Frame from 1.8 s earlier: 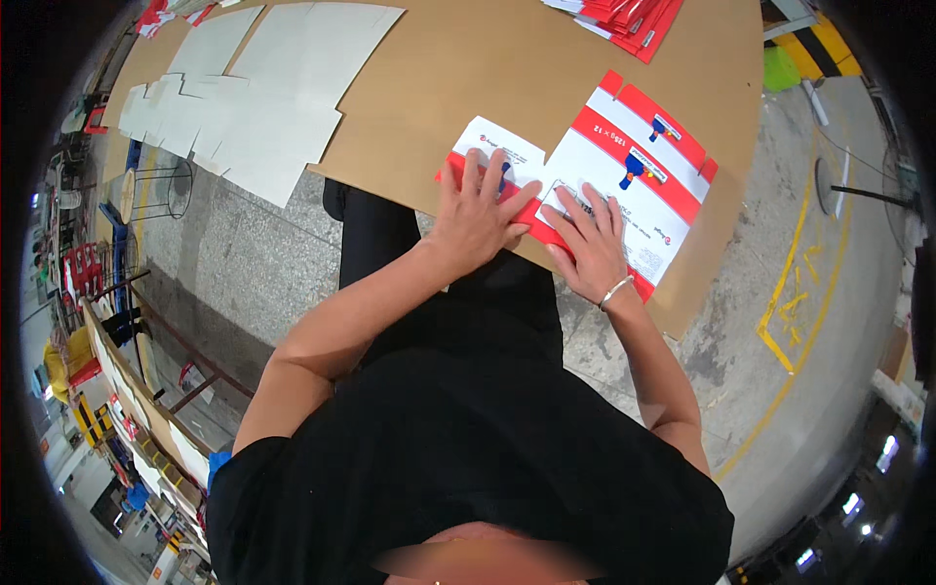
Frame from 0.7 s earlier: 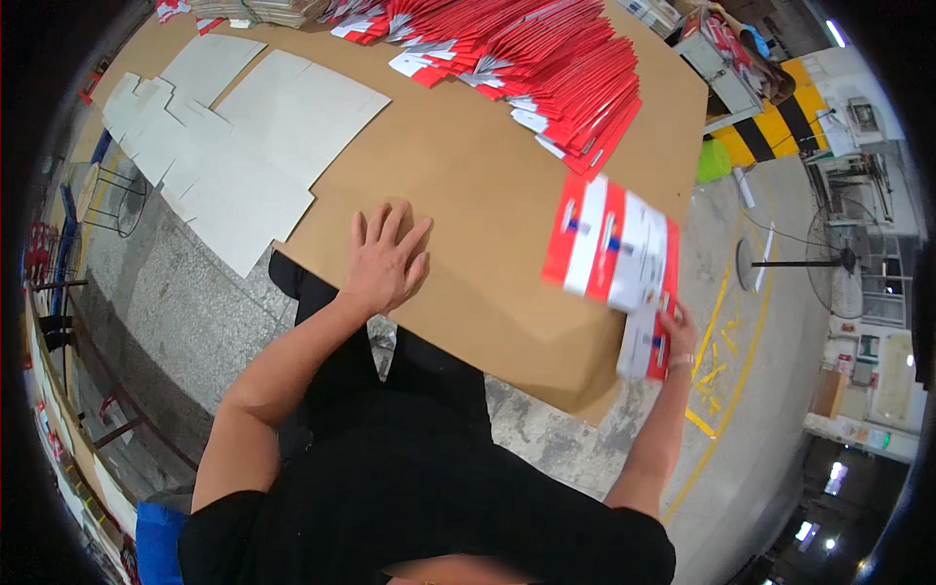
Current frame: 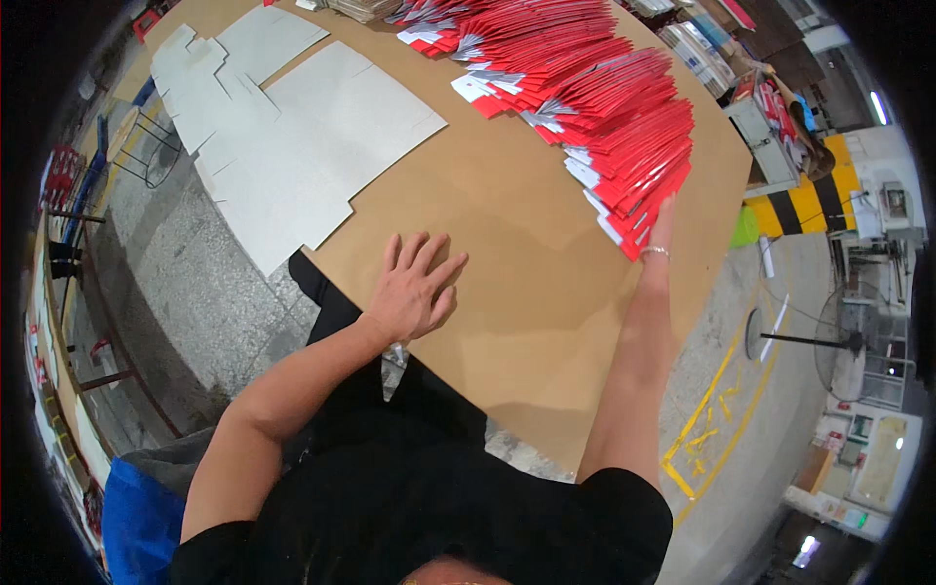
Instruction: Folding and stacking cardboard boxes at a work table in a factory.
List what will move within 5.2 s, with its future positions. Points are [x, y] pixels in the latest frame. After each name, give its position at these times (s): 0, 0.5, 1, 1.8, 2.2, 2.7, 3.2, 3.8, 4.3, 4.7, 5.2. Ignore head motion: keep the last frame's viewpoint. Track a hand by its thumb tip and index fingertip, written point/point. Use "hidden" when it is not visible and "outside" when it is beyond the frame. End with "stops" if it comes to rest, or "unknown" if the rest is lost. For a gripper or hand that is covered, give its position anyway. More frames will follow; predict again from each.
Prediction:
red and white cardboard box blank: [285, 164] [285, 164] [285, 164] [458, 326] [501, 333] [498, 337] [502, 340] [538, 406] [519, 327] [538, 343] [533, 339]
left hand: [446, 293]/[462, 256] [422, 257]/[425, 222] [409, 295]/[405, 225] [462, 430]/[504, 391] [483, 380]/[497, 358] [451, 348]/[486, 336] [467, 373]/[493, 346] [479, 449]/[524, 413] [398, 367]/[422, 309] [411, 340]/[430, 339] [421, 342]/[440, 320]
right hand: [675, 206]/[671, 196] [617, 354]/[631, 336] [478, 409]/[495, 368] [528, 428]/[532, 407] [568, 426]/[603, 413] [501, 406]/[502, 391] [501, 411]/[502, 394] [542, 438]/[538, 431] [464, 382]/[483, 342] [512, 410]/[521, 385] [493, 387]/[509, 357]

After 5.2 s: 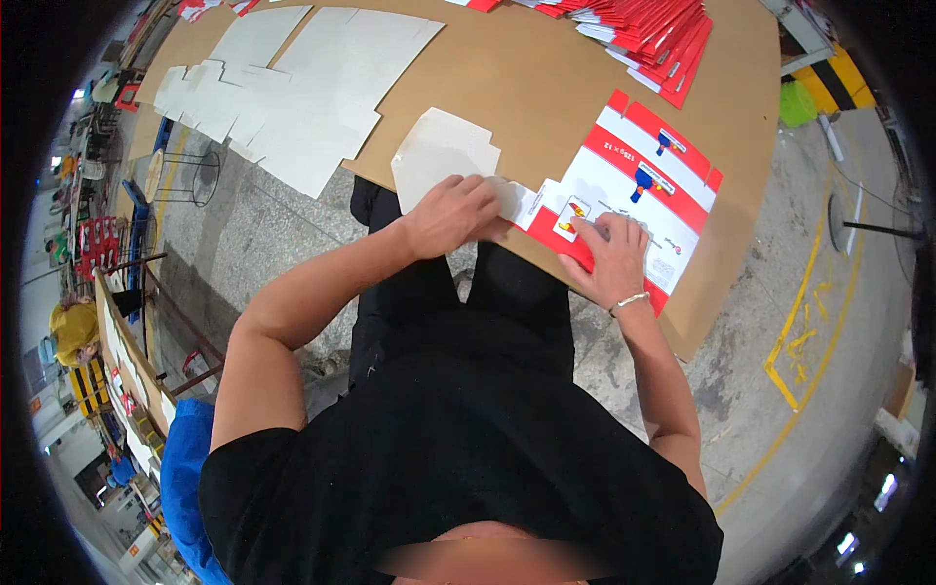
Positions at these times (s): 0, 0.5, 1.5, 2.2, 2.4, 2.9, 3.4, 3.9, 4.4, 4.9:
red and white cardboard box blank: [600, 202] [608, 198] [617, 200] [621, 200] [621, 200] [620, 187] [696, 199] [710, 117] [696, 72] [690, 66]
left hand: [483, 226]/[497, 198] [447, 139]/[417, 108] [521, 218]/[545, 180] [530, 215]/[549, 176] [542, 203]/[550, 163] [551, 167]/[545, 124] [504, 163]/[498, 125] [499, 160]/[501, 127] [508, 158]/[509, 127] [498, 149]/[501, 123]
right hand: [568, 260]/[578, 225] [569, 264]/[575, 218] [570, 261]/[549, 233] [562, 257]/[554, 220] [559, 256]/[552, 220] [558, 253]/[552, 219] [703, 290]/[729, 268] [736, 173]/[752, 153] [693, 68]/[696, 78] [637, 133]/[627, 127]

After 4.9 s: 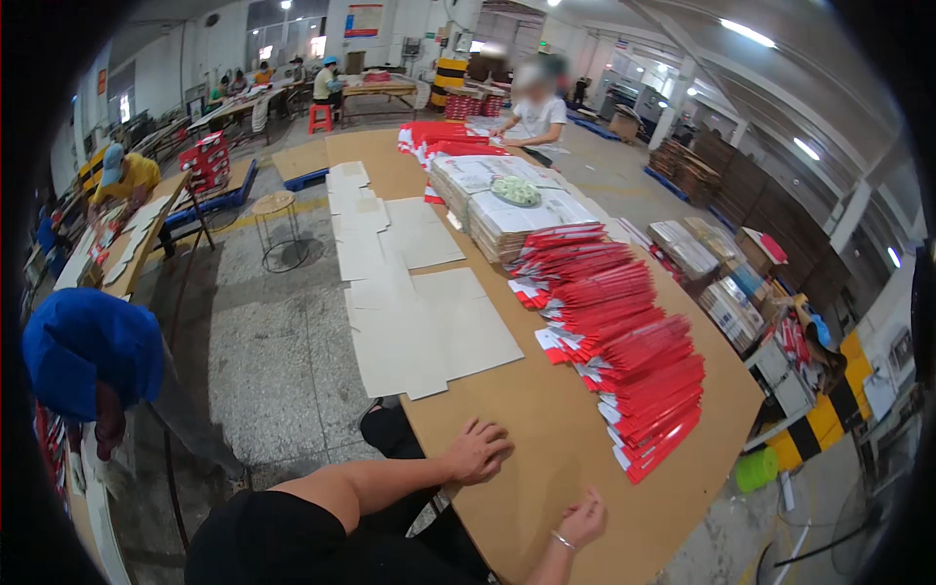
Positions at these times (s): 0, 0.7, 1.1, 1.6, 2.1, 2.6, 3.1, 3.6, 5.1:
red and white cardboard box blank: [409, 319] [409, 319] [410, 329] [461, 452] [511, 506] [510, 514] [507, 539] [516, 498] [531, 522]
left hand: [497, 463]/[510, 447] [496, 460]/[510, 444] [388, 403]/[403, 364] [458, 553]/[478, 542] [487, 548]/[506, 536] [484, 521]/[518, 518] outside/[518, 580] [414, 505]/[458, 474] [479, 456]/[494, 433]
right hand: [595, 494]/[591, 487] [578, 485]/[573, 485] [523, 536]/[525, 534] [473, 553]/[494, 532] outside [497, 568]/[498, 558] outside [502, 540]/[520, 515] [505, 557]/[522, 533]

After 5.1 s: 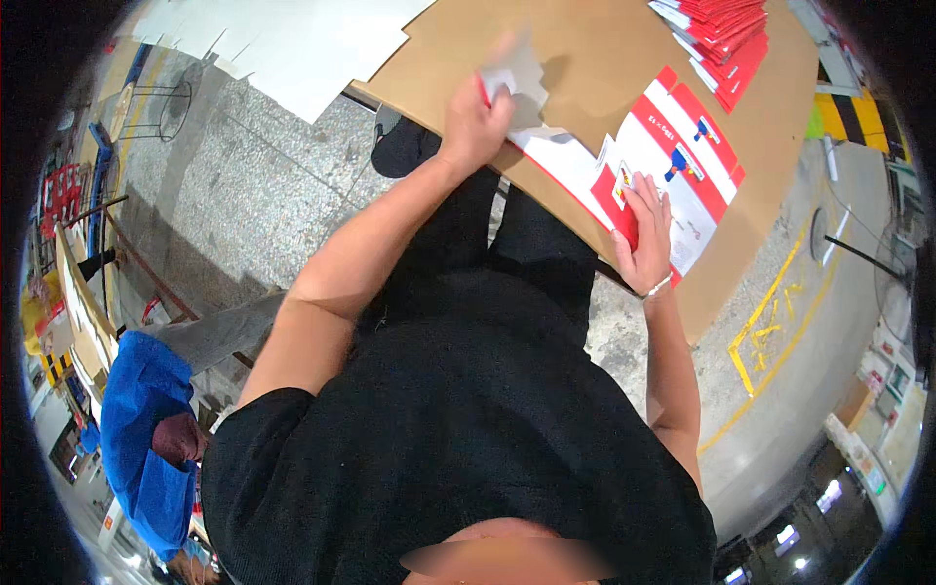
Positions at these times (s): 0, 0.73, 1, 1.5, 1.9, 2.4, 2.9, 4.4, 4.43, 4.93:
red and white cardboard box blank: [636, 175] [656, 174] [654, 171] [659, 172] [657, 176] [664, 176] [720, 209] [761, 93] [758, 87] [763, 67]
left hand: [520, 101]/[524, 62] [559, 171]/[590, 144] [558, 168]/[586, 143] [556, 164]/[589, 140] [563, 158]/[596, 132] [593, 129]/[601, 91] [540, 86]/[539, 52] [687, 93]/[718, 100] [691, 90]/[718, 95] [697, 88]/[724, 88]
right hand: [611, 228]/[621, 189] [601, 226]/[591, 196] [596, 225]/[585, 197] [591, 218]/[590, 188] [585, 219]/[593, 186] [589, 216]/[593, 182] [711, 300]/[732, 287] [736, 118]/[751, 123] [737, 114]/[752, 118] [711, 90]/[727, 79]

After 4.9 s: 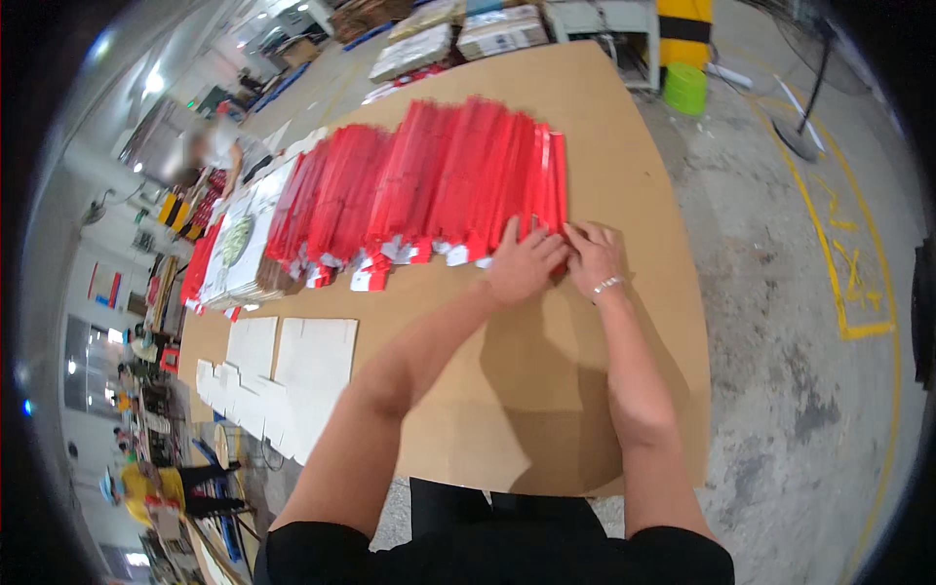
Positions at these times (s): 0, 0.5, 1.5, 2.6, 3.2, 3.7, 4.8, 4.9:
red and white cardboard box blank: [559, 187] [563, 220] stops
red and white cardboard box blank: [290, 402] [301, 397] [481, 460] [469, 474] [443, 469] [436, 468] [491, 447] [486, 456]
left hand: [550, 274]/[564, 247] [373, 462]/[339, 420] [517, 504]/[526, 475] [541, 490]/[560, 458] [533, 534]/[526, 505] [453, 467]/[457, 457] [473, 427]/[465, 406] [478, 454]/[474, 434]
right hand: [570, 251]/[569, 225] [624, 244]/[627, 226] [625, 492]/[626, 472] [555, 513]/[558, 508] [575, 475]/[555, 448] [547, 464]/[539, 429] [561, 464]/[551, 434] [550, 465]/[547, 431]

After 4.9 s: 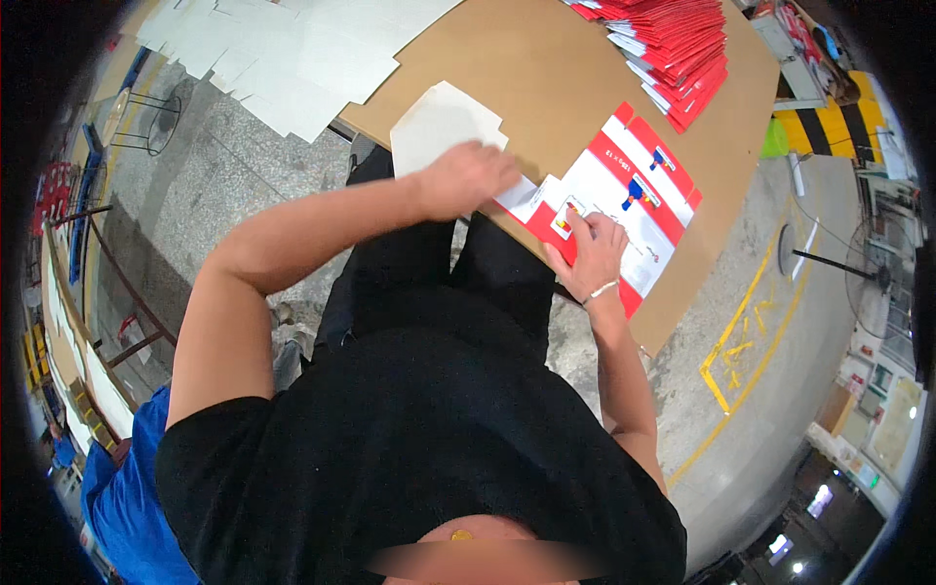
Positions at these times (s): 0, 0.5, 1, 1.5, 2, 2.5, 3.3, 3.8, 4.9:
red and white cardboard box blank: [588, 197] [591, 198] [602, 201] [600, 199] [604, 199] [594, 206] [696, 181] [665, 101] [684, 81]
red and white cardboard box blank: [304, 56] [304, 56] [304, 56] [304, 56] [304, 56] [304, 56] [304, 56] [304, 56] [270, 65]
left hand: [486, 192]/[498, 171] [450, 121]/[432, 67] [495, 186]/[548, 168] [512, 206]/[539, 176] [524, 205]/[551, 171] [546, 174]/[547, 141] [488, 153]/[500, 118] [488, 150]/[505, 118] [349, 106]/[350, 77]
right hand: [551, 247]/[570, 215] [546, 249]/[569, 209] [548, 245]/[538, 212] [542, 247]/[531, 219] [539, 243]/[544, 208] [542, 255]/[542, 223] [712, 227]/[726, 218] [719, 106]/[710, 101] [546, 221]/[558, 185]

